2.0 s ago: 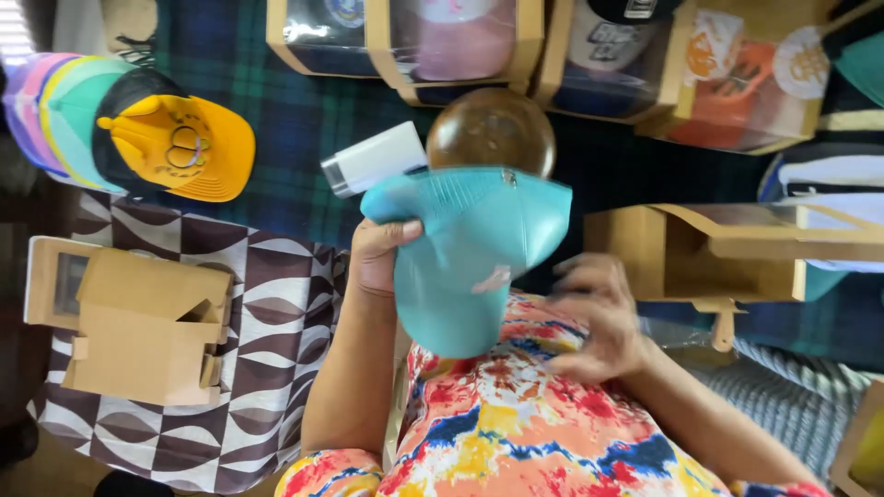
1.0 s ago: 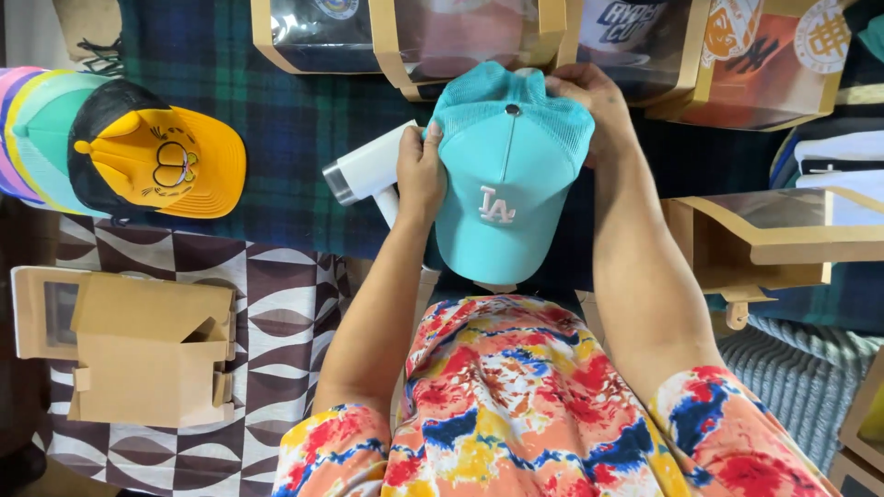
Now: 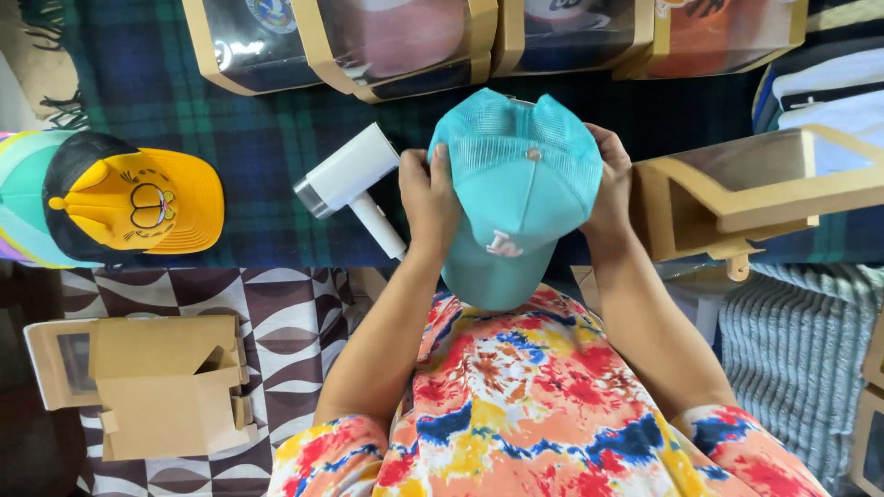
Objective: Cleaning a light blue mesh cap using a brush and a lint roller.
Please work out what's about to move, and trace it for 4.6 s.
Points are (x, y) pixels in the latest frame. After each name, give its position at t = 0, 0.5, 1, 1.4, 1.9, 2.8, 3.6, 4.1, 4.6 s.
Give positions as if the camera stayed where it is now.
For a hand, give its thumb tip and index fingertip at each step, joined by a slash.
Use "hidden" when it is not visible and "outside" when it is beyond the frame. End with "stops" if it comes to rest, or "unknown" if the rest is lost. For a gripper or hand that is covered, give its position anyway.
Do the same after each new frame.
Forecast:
empty cardboard window box: (746, 196) (746, 196) (746, 196) (746, 196) (746, 196) (744, 188) (108, 5) (176, 14) (176, 14)
left hand: (437, 149)/(436, 163) (437, 206)/(435, 208) (438, 224)/(424, 211) (505, 121)/(506, 102) (435, 207)/(440, 200) (718, 234)/(667, 155) unknown
right hand: (583, 137)/(576, 126) (573, 145)/(573, 141) (583, 220)/(591, 185) (540, 112)/(524, 106) (557, 119)/(541, 111) (840, 222)/(836, 227) outside outside (607, 141)/(578, 143)

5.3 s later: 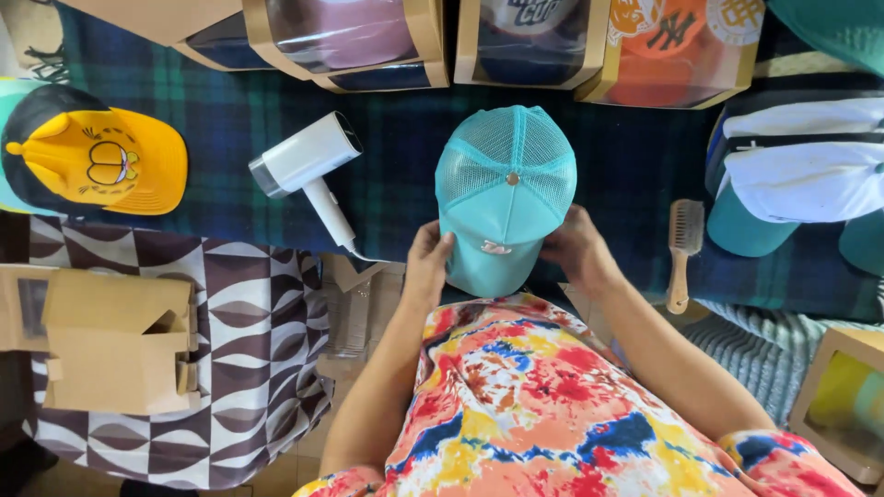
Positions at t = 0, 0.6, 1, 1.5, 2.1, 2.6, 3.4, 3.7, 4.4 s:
light blue mesh cap: (504, 197) (504, 199) (500, 201) (501, 198) (503, 186) stops
wooden brush: (684, 246) (684, 246) (684, 246) (696, 235) (623, 178) (518, 159) (578, 106) (556, 109) (574, 137)
left hand: (448, 230)/(446, 219) (449, 236)/(447, 231) (449, 239)/(454, 237) (443, 253)/(446, 251) (519, 248)/(509, 217) (523, 247)/(521, 227) (527, 241)/(528, 227) stops
right hand: (551, 225)/(550, 201) (553, 237)/(556, 215) (524, 135)/(522, 112) (677, 264)/(726, 250) (636, 225)/(656, 183) (562, 190)/(554, 171) (599, 152)/(596, 131) (586, 153)/(580, 140) (603, 162)/(599, 152)

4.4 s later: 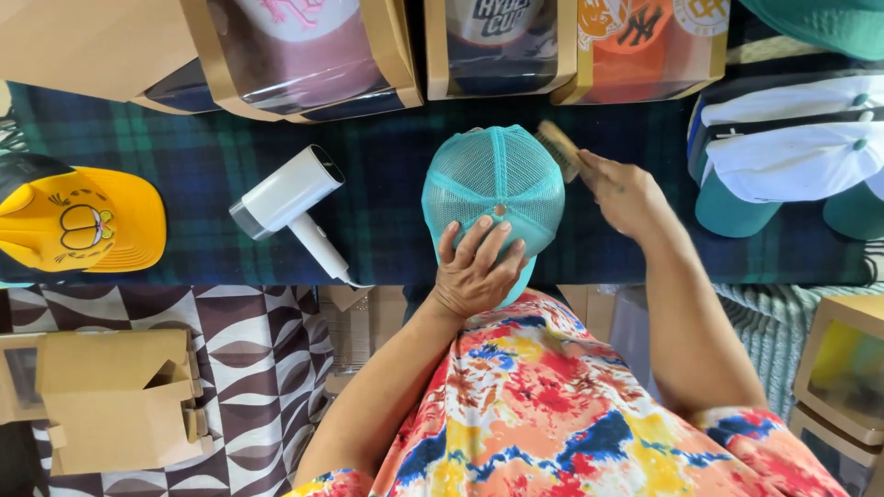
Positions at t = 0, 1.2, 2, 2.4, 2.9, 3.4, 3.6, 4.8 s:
wooden brush: (561, 150) (526, 168) (561, 156) (569, 166) (461, 149) (441, 128) (529, 192) (458, 212)
left hand: (521, 256)/(524, 245) (521, 266)/(526, 245) (518, 269)/(525, 247) (549, 258)/(525, 206) (449, 187)/(439, 148) (431, 144)/(416, 146) (493, 194)/(481, 161) (439, 262)/(439, 227)
right hand: (592, 170)/(586, 159) (570, 202)/(558, 176) (582, 199)/(577, 175) (560, 247)/(588, 219) (519, 243)/(517, 234) (519, 241)/(517, 236) (518, 241)/(518, 236) (521, 228)/(523, 230)

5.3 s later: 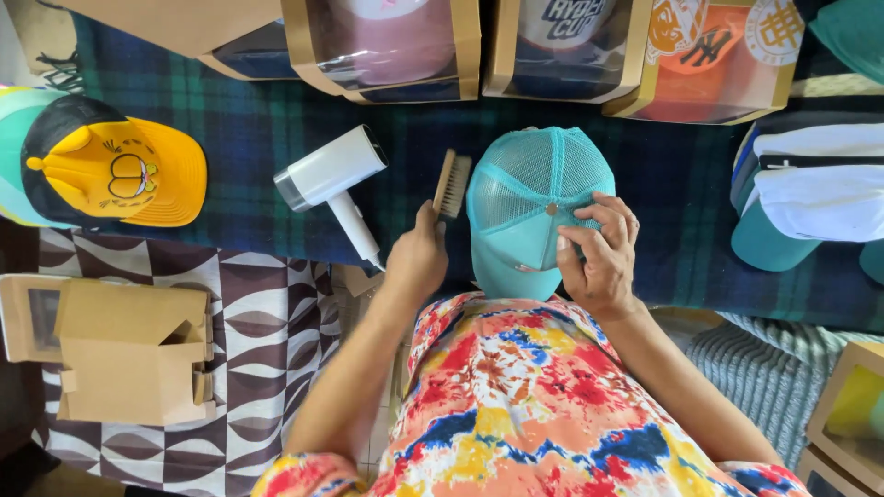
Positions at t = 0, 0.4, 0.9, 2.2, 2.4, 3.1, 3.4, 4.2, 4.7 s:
wooden brush: (450, 186) (525, 202) (572, 119) (543, 109) (541, 125) (450, 214) (538, 218) (557, 206) (555, 117)
left hand: (444, 231)/(431, 210) (472, 237)/(482, 201) (520, 134)/(542, 116) (500, 140)/(504, 130) (486, 157)/(493, 137) (455, 272)/(444, 240) (491, 276)/(506, 245) (489, 252)/(505, 220) (501, 146)/(527, 120)
right hand: (562, 237)/(561, 234) (563, 234)/(563, 233) (558, 241)/(559, 237) (603, 210)/(600, 203) (624, 166)/(612, 154) (578, 155)/(577, 133) (583, 153)/(583, 130) (611, 150)/(598, 145) (618, 162)/(595, 154)

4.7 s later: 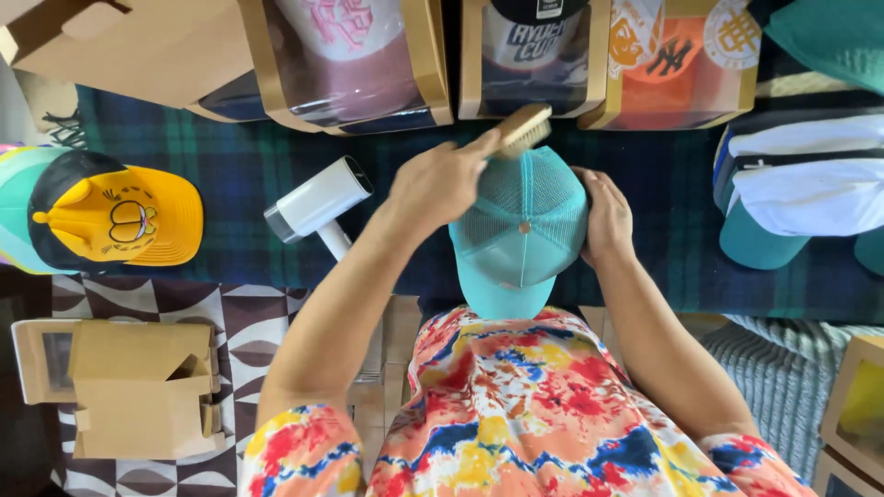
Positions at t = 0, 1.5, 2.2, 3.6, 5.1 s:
wooden brush: (519, 133) (545, 139) (516, 193) (596, 178) (574, 213)
left hand: (470, 164)/(494, 138) (486, 276)/(465, 261) (529, 270)/(523, 261) (531, 238)/(497, 204) (529, 237)/(506, 210)
right hand: (588, 170)/(567, 164) (577, 152)/(570, 141) (569, 219)/(554, 201) (610, 225)/(615, 216) (592, 266)/(593, 261)

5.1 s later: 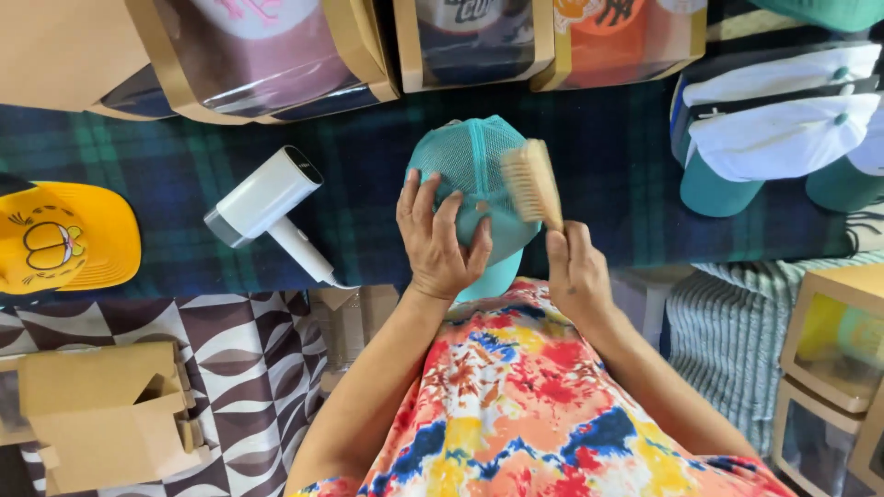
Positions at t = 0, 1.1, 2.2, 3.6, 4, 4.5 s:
wooden brush: (535, 185) (567, 190) (543, 132) (500, 144) (500, 177) (407, 200)
left hand: (488, 219)/(461, 192) (488, 222)/(462, 197) (487, 219)/(461, 193) (453, 163)/(450, 153) (451, 210)/(441, 173) (407, 253)/(385, 220)
right hand: (557, 238)/(558, 232) (575, 237)/(576, 231) (578, 160)/(572, 169) (532, 182)/(533, 180) (532, 152)/(521, 135) (512, 138)/(505, 115)

